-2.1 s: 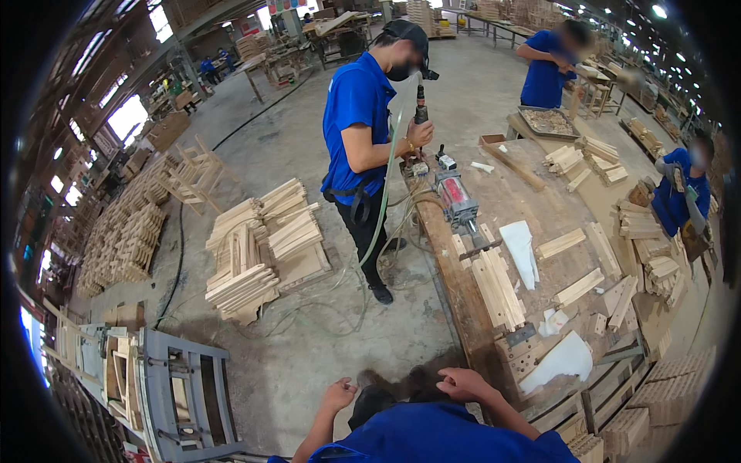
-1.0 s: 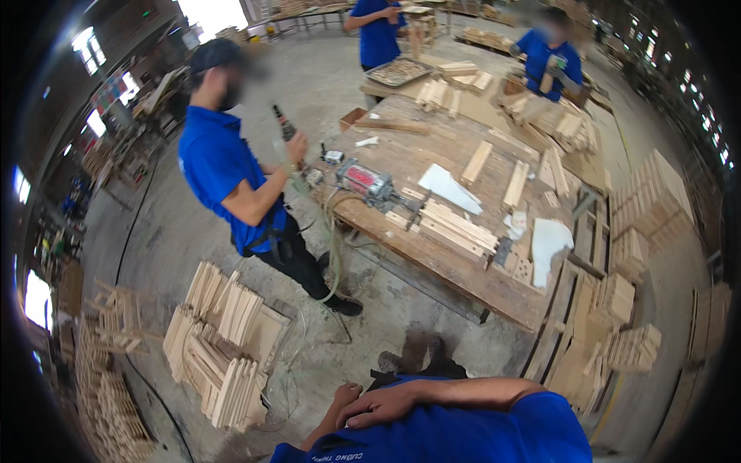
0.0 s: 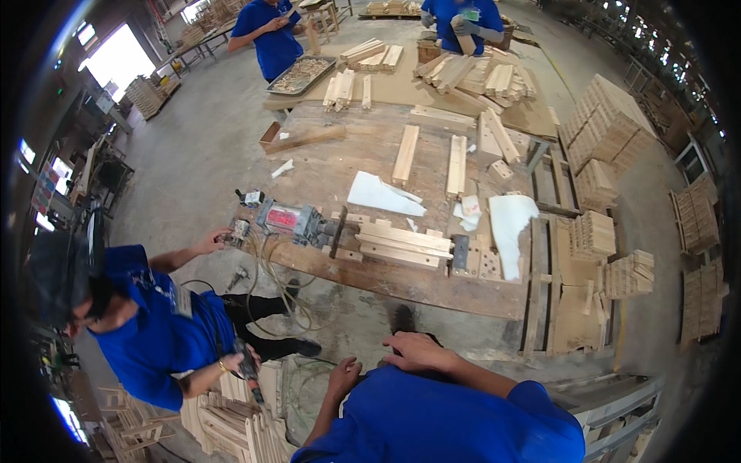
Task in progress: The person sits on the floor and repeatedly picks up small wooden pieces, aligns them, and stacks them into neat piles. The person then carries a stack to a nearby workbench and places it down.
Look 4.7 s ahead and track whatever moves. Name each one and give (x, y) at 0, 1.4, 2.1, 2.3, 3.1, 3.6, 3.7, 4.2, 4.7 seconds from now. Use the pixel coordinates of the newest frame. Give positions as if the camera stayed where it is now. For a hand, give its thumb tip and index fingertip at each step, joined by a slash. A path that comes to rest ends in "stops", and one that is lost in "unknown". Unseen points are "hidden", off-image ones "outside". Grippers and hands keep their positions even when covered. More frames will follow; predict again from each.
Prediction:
assembled pale wooden block with notched ends: (405, 242) (391, 240) (394, 238) (395, 226) (442, 162) (398, 193) (378, 197) (326, 193) (397, 181)
tapered white foam sheet: (383, 194) (383, 194) (383, 194) (383, 194) (383, 194) (383, 194) (383, 194) (383, 194) (373, 160)
small torn white foam scrap: (408, 193) (408, 193) (408, 193) (408, 193) (408, 193) (407, 194) (407, 194) (407, 195) (423, 185)
left hand: (362, 362)/(357, 357) (328, 240)/(332, 237) (350, 219)/(350, 215) (344, 206)/(345, 204) (367, 198)/(373, 198) (377, 172)/(398, 187) (373, 171)/(392, 184) (319, 167)/(327, 177) (408, 177)/(408, 168)
right hand: (386, 359)/(386, 344) (418, 257)/(416, 238) (422, 255)/(413, 233) (421, 247)/(417, 224) (451, 154)/(445, 161) (412, 184)/(389, 185) (393, 191)/(372, 193) (417, 214)/(425, 210) (418, 192)/(418, 190)

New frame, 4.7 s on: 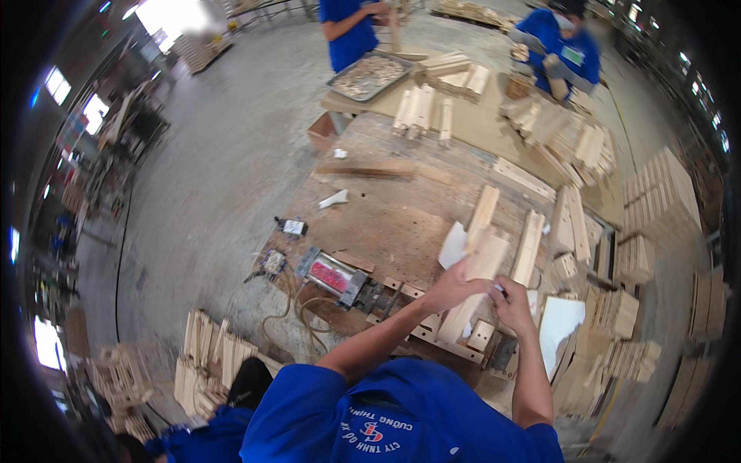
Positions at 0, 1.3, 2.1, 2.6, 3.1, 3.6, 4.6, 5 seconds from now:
assembled pale wooden block with notched ends: (475, 284) (422, 216) (413, 206) (415, 203) (444, 244) (427, 238) (449, 262) (475, 247)
tapered white foam sheet: (454, 245) (470, 274) stops
small torn white foam scrap: (499, 288) (482, 252) (482, 243) (502, 295) (523, 268) (502, 271) hidden hidden
left hand: (488, 281)/(488, 263) (408, 194)/(413, 194) (392, 181)/(390, 177) (424, 198)/(394, 178) (456, 259)/(437, 233) (446, 259)/(430, 239) (453, 254)/(457, 249) (467, 245)/(467, 242)
right hand: (489, 287)/(489, 284) (479, 262)/(483, 258) (475, 255)/(476, 250) (502, 292)/(502, 288) (530, 278)/(532, 269) (514, 281)/(512, 274) (461, 305)/(478, 275) (486, 276)/(496, 252)

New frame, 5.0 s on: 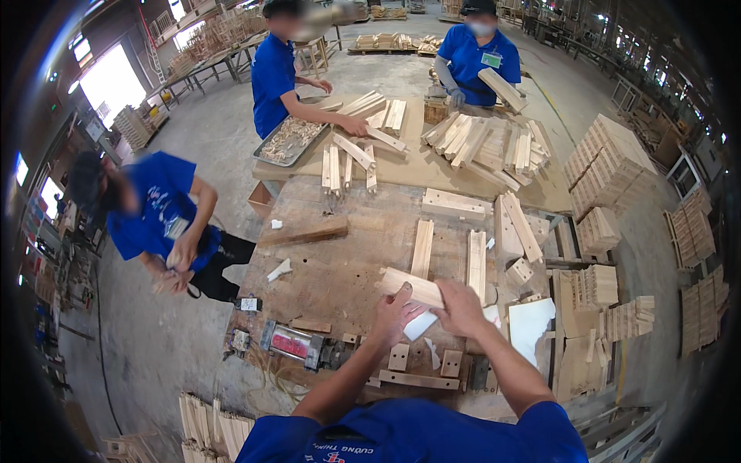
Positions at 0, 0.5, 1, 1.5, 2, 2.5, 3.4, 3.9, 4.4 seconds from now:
assembled pale wooden block with notched ends: (413, 288) (441, 242) (437, 239) (450, 241) (451, 236) stops
left hand: (406, 287)/(407, 283) (387, 330)/(375, 317) (316, 332)/(314, 323) (397, 235)/(393, 231) (405, 224)/(407, 222) (403, 226)/(409, 226) (413, 337)/(410, 329) (411, 380)/(409, 369) (355, 328)/(355, 318)
right hand: (433, 310)/(437, 285) (465, 253)/(459, 229) (458, 254)/(461, 221) (472, 259)/(497, 239) (471, 258)/(488, 240) (478, 266)/(491, 252) (484, 317)/(486, 307) (425, 379)/(422, 366) (394, 388)/(391, 374)

